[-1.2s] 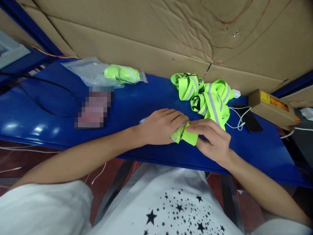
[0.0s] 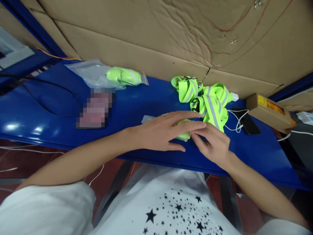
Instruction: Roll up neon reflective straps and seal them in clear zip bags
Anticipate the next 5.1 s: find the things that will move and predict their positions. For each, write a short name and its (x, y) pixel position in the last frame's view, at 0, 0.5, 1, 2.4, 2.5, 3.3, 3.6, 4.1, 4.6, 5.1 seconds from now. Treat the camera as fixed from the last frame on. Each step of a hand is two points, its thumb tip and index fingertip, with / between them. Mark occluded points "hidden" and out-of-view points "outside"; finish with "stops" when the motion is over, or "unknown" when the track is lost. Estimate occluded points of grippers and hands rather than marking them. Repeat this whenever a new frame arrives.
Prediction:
neon reflective strap: (180, 131) (174, 132) (176, 128) (174, 139) (174, 138) (168, 133) (168, 130) (168, 132) (170, 136) (172, 139)
clear zip bag: (166, 128) (164, 125) (175, 127) (175, 134) (175, 132) (172, 129) (171, 127) (170, 129) (171, 133) (173, 135)
left hand: (186, 145)/(204, 124) (181, 135)/(184, 124) (192, 134)/(194, 119) (187, 117)/(191, 112) (186, 107)/(189, 111) (182, 99)/(183, 108) (178, 94)/(179, 105) (180, 98)/(180, 109) (185, 104)/(185, 113) (190, 127)/(192, 112)
right hand: (193, 135)/(187, 133) (188, 143)/(178, 134) (189, 139)/(184, 127) (197, 130)/(203, 131) (199, 128)/(205, 130) (200, 123)/(201, 118) (196, 124)/(200, 131) (193, 124)/(195, 128) (192, 127)/(195, 129) (191, 127)/(195, 131)

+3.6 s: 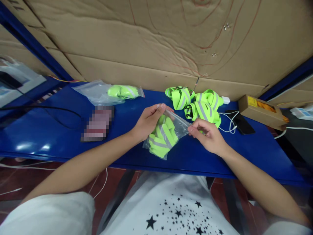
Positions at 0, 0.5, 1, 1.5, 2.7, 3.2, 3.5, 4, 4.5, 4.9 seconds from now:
neon reflective strap: (163, 136) (163, 139) (165, 142) (167, 145) (166, 160) (165, 162) (164, 162) (159, 162) (158, 163) (158, 164)
clear zip bag: (165, 134) (165, 135) (166, 139) (168, 141) (171, 158) (170, 159) (169, 160) (165, 160) (162, 161) (162, 162)
left hand: (168, 104)/(172, 113) (170, 107)/(173, 116) (175, 112)/(177, 120) (183, 132)/(183, 118) (188, 154)/(193, 128) unknown
right hand: (188, 129)/(192, 135) (186, 128)/(188, 132) (185, 132)/(188, 134) (185, 132)/(189, 135) (183, 137)/(190, 142) (182, 138)/(190, 144) (182, 137)/(188, 144) (185, 136)/(185, 139) (183, 144)/(183, 143) (183, 142)/(189, 147)

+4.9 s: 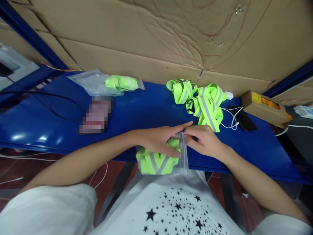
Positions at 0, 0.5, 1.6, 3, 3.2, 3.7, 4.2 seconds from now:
neon reflective strap: (158, 159) (158, 159) (172, 142) (149, 81) stops
clear zip bag: (163, 157) (163, 157) (174, 141) (148, 78) stops
neon reflective strap with black buckle: (181, 90) (181, 90) (181, 90) (181, 90) (179, 86) (180, 102) (173, 137)
left hand: (182, 158)/(193, 123) (182, 157)/(192, 127) (180, 144)/(181, 130) (172, 121)/(175, 123) (170, 119)/(173, 120) (172, 110)/(170, 89) (167, 132)/(185, 124)
right hand: (185, 137)/(190, 143) (187, 133)/(188, 139) (192, 119)/(194, 126) (176, 104)/(179, 91) (173, 95)/(175, 79) (190, 84)/(172, 73) (193, 63)/(189, 63)

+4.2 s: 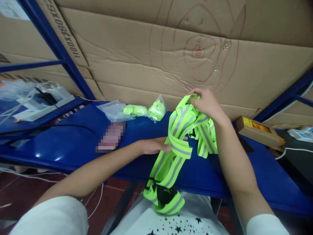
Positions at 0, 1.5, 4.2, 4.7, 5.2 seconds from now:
neon reflective strap with black buckle: (175, 153) (171, 133) (183, 154) (176, 158) (174, 161)
left hand: (170, 150)/(186, 144) (179, 152)/(180, 141) (115, 82)/(122, 81) (184, 144)/(180, 138) (186, 147)/(184, 133)
right hand: (189, 99)/(186, 99) (186, 151)/(186, 157) (293, 108)/(290, 99) (199, 141)/(188, 128) (191, 145)/(185, 129)

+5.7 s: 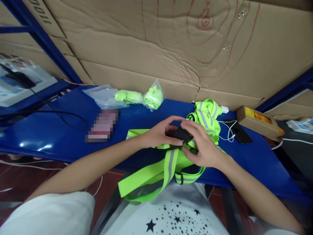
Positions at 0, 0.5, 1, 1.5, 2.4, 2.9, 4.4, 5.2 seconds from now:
neon reflective strap with black buckle: (171, 159) (176, 161) (180, 158) (180, 139) (174, 159) (175, 151) (175, 149) (175, 152)
left hand: (183, 146)/(186, 121) (184, 132)/(185, 120) (190, 139)/(191, 126) (192, 111)/(191, 101) (188, 140)/(191, 136) (189, 139)/(193, 132) (190, 145)/(198, 143) (189, 144)/(192, 142)
right hand: (185, 147)/(181, 125) (183, 147)/(179, 135) (203, 119)/(197, 124) (193, 96)/(187, 102) (182, 123)/(176, 116) (176, 107)/(190, 119) (178, 106)/(178, 111) (168, 135)/(167, 111)

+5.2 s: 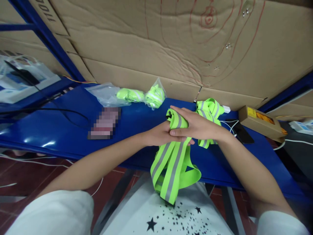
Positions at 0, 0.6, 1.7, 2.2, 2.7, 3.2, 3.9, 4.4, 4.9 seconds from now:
neon reflective strap with black buckle: (176, 150) (180, 141) (174, 148) (178, 135) (178, 136) (180, 136) (180, 140) (182, 140) (183, 129)
left hand: (190, 142)/(193, 140) (189, 155)/(198, 151) (190, 149)/(193, 141) (189, 145)/(194, 137) (183, 155)/(190, 148) (187, 152)/(192, 143) (188, 151)/(184, 144) (181, 141)/(189, 137) (188, 144)/(190, 134)
right hand: (170, 133)/(168, 110) (184, 109)/(188, 118) (172, 132)/(175, 120) (178, 114)/(182, 112) (178, 115)/(176, 114) (179, 108)/(178, 113) (169, 139)/(169, 119) (175, 125)/(171, 112) (180, 112)/(182, 97)

